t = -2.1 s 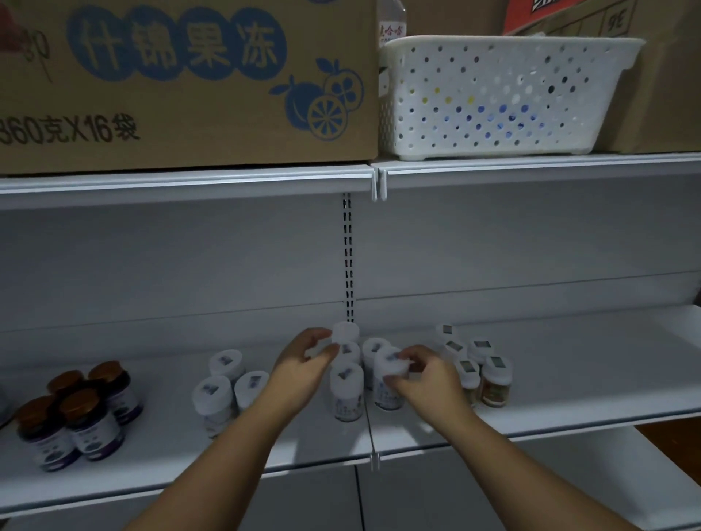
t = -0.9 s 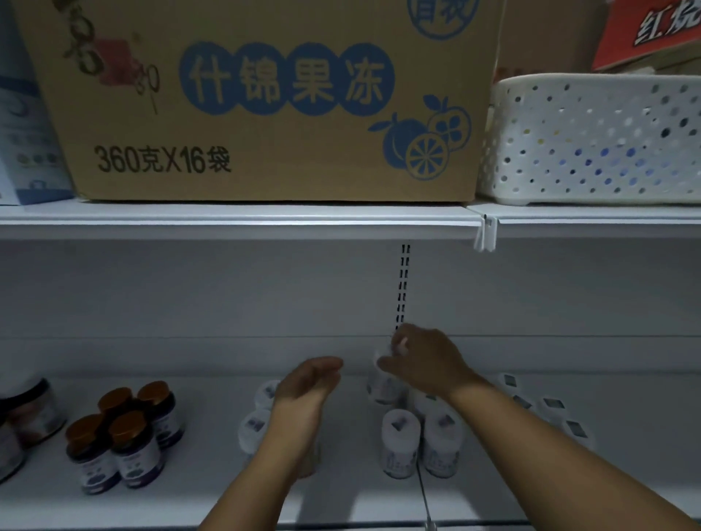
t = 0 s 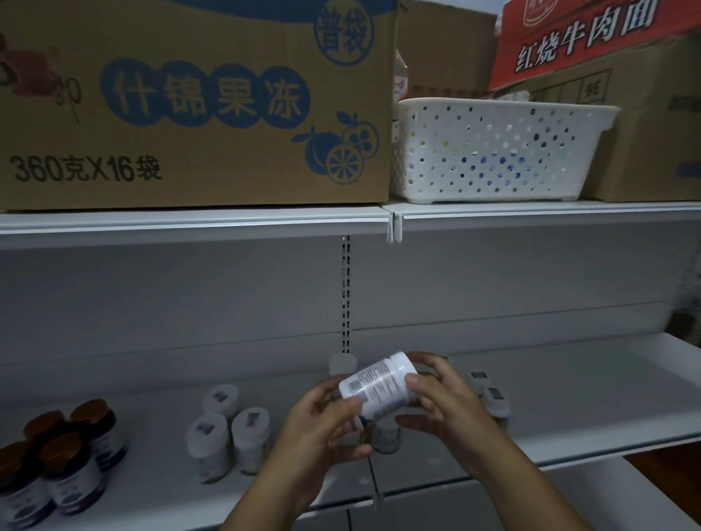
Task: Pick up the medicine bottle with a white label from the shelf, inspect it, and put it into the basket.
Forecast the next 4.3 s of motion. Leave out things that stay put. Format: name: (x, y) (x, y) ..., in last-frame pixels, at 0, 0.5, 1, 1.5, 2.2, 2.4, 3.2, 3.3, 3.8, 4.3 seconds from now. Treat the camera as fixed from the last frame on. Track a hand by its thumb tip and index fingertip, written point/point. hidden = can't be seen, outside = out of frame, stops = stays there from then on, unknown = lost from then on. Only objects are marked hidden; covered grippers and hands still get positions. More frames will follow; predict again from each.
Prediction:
white-label medicine bottle with cap sticker: (379, 386) (383, 395) (387, 398) (387, 396) (382, 403) (385, 403) (374, 404) (375, 400) (341, 346) (344, 374)
left hand: (373, 411)/(366, 382) (376, 412)/(369, 387) (382, 432)/(370, 387) (379, 429)/(368, 377) (376, 443)/(370, 391) (380, 433)/(369, 393) (359, 371)/(380, 418) (362, 375)/(380, 412) (331, 339)/(336, 320) (333, 360)/(336, 364)
right hand: (401, 372)/(398, 359) (406, 399)/(394, 360) (416, 396)/(401, 372) (411, 402)/(402, 367) (400, 396)/(398, 376) (374, 428)/(397, 375) (384, 368)/(374, 392) (384, 361)/(371, 382) (339, 333)/(350, 322) (343, 365)/(349, 353)

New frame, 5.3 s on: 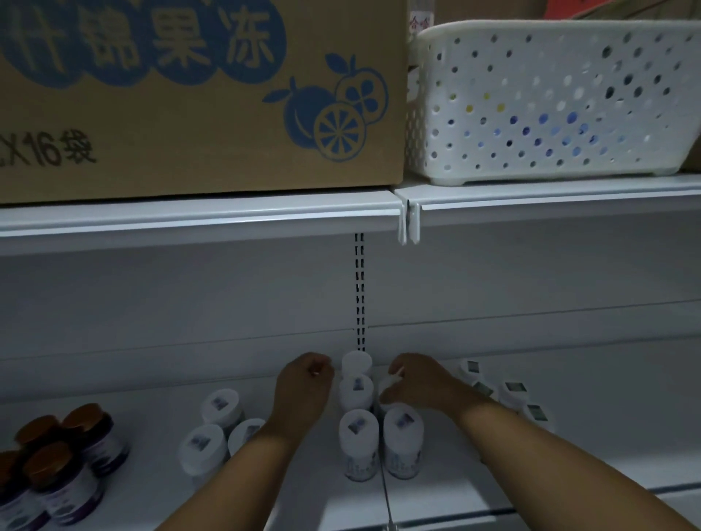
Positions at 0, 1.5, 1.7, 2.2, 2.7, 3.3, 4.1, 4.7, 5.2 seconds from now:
white-label medicine bottle with cap sticker: (391, 392) (409, 456) (407, 453) (413, 448) (417, 451) (418, 430) (419, 422) (410, 426) (408, 448)
left hand: (326, 364)/(332, 363) (406, 450)/(387, 401) (384, 436)/(390, 412) (407, 466)/(386, 407) (414, 486)/(394, 410) (404, 460)/(389, 392) (388, 425)/(379, 389) (398, 455)/(381, 398) (381, 425)/(391, 382)
right hand: (380, 397)/(389, 375) (433, 383)/(412, 416) (432, 396)/(417, 385) (440, 408)/(421, 403) (443, 406)/(429, 402) (437, 383)/(430, 379) (449, 399)/(440, 375) (438, 413)/(434, 376) (379, 488)/(397, 404)

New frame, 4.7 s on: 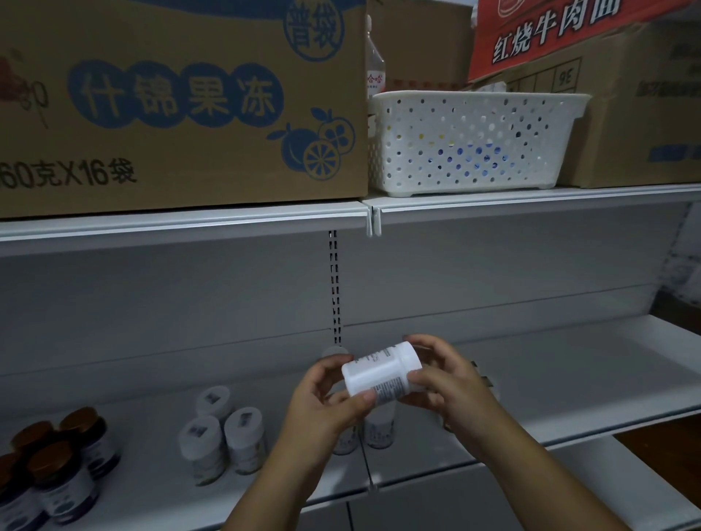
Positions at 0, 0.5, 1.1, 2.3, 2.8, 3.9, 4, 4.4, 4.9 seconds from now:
white-label medicine bottle with cap sticker: (382, 374) (381, 388) (374, 382) (370, 370) (367, 377) stops
white-label medicine bottle with plain cap: (335, 351) (335, 351) (335, 351) (335, 351) (335, 351) (363, 368) (371, 378) (368, 386) (372, 399)
left hand: (374, 399)/(359, 363) (360, 385)/(366, 352) (356, 385)/(387, 402) (317, 364)/(322, 357) (314, 367)/(315, 361) (341, 369)/(355, 367) (356, 390)/(357, 370) (352, 396)/(356, 375) (363, 415)/(355, 397)
right hand: (403, 369)/(398, 342) (362, 417)/(371, 355) (384, 344)/(376, 351) (371, 379)/(365, 362) (351, 356)/(349, 347) (386, 345)/(381, 340) (390, 341)/(383, 349) (382, 372)/(378, 355) (397, 361)/(383, 362)

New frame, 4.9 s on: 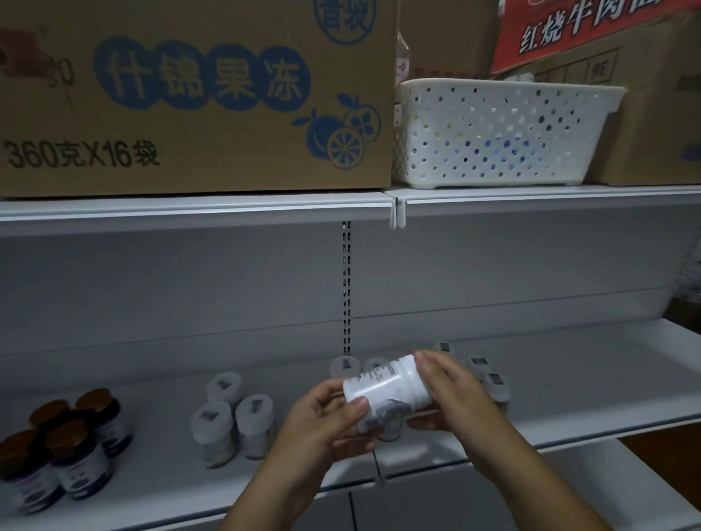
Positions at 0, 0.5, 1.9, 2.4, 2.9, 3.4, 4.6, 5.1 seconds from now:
white-label medicine bottle with plain cap: (387, 392) (393, 399) (427, 400) (688, 499) outside hidden hidden hidden
left hand: (379, 407)/(369, 389) (378, 396)/(378, 395) (433, 393)/(427, 406) outside/(667, 484) outside unknown
right hand: (413, 355)/(398, 355) (413, 356)/(399, 379) (408, 341)/(410, 375) outside/(671, 439) outside unknown

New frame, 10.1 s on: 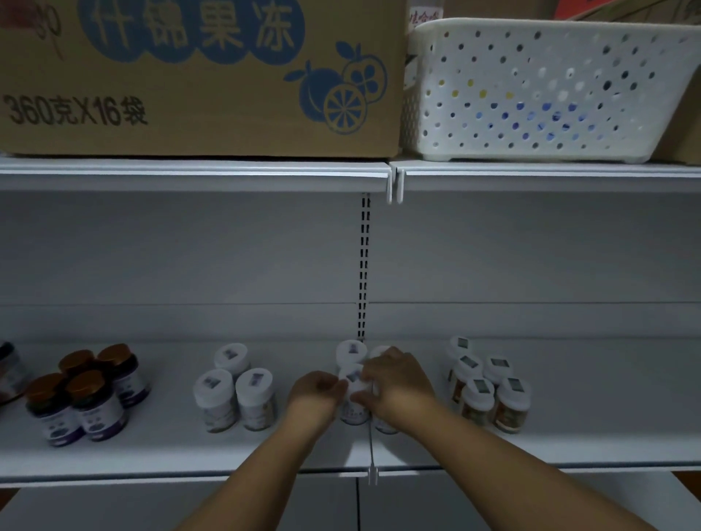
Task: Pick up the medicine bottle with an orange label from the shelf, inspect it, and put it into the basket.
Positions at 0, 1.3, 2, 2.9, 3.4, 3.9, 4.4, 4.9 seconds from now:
orange-label medicine bottle: (476, 402) (486, 406) (509, 344) (551, 350) (534, 347) (539, 346) (542, 348) (552, 361)
left hand: (351, 378)/(345, 393) (485, 394)/(462, 361) (478, 352)/(491, 360) (543, 377)/(516, 333) (531, 368)/(507, 330) (526, 374)/(514, 337) (529, 383)/(519, 342) (541, 388)/(530, 344)
right hand: (350, 391)/(358, 372) (484, 391)/(474, 376) (516, 315)/(526, 324) (567, 343)/(550, 325) (549, 334)/(541, 331) (556, 332)/(551, 326) (561, 341)/(544, 326) (555, 385)/(557, 339)

